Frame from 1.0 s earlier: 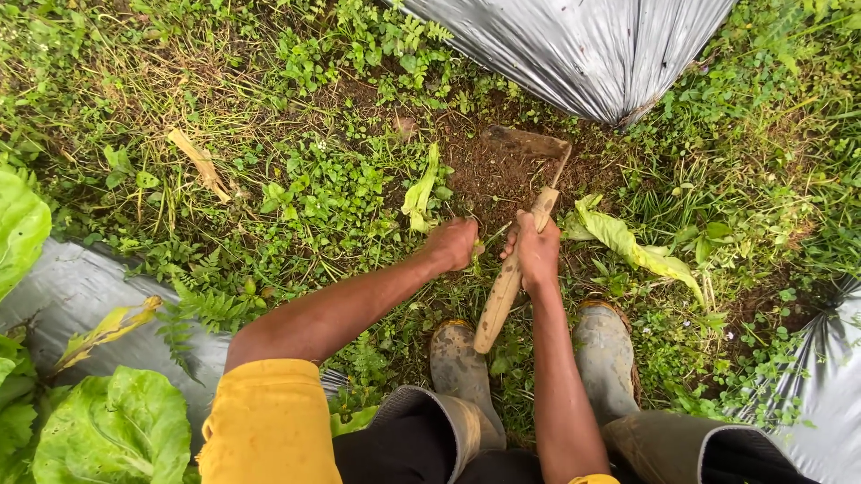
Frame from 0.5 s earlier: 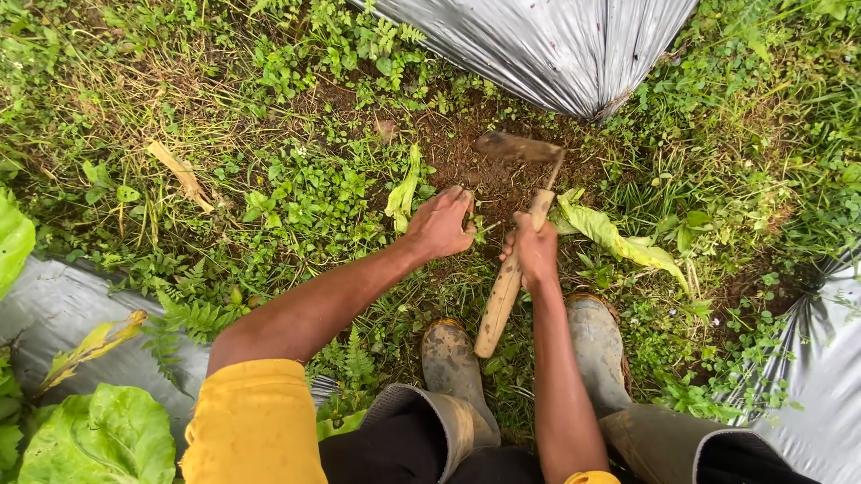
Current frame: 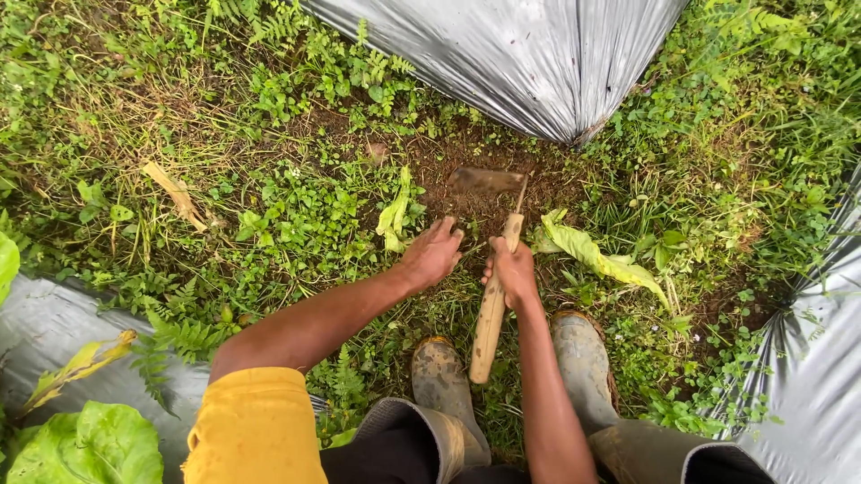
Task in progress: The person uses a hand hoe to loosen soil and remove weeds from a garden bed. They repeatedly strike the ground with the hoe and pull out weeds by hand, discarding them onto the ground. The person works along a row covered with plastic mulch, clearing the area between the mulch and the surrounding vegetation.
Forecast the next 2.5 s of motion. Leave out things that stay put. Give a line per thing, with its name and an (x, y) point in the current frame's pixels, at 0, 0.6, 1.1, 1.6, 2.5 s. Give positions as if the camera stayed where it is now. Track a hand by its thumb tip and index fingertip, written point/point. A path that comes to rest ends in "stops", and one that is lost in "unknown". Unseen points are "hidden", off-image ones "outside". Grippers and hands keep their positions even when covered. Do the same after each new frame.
hand hoe with wooden handle: (509, 245) (505, 242) (469, 250) (483, 248) (496, 252)
small wilted pale green leaf: (394, 212) (399, 221) (402, 228) (409, 233) (391, 227)
left hand: (458, 257)/(460, 237) (406, 227)/(406, 187) (407, 241)/(406, 240) (418, 258)/(413, 256) (413, 237)/(412, 233)
right hand: (498, 239)/(494, 244) (490, 237)/(488, 245) (454, 245)/(454, 253) (465, 249)/(469, 256) (479, 253)/(479, 258)

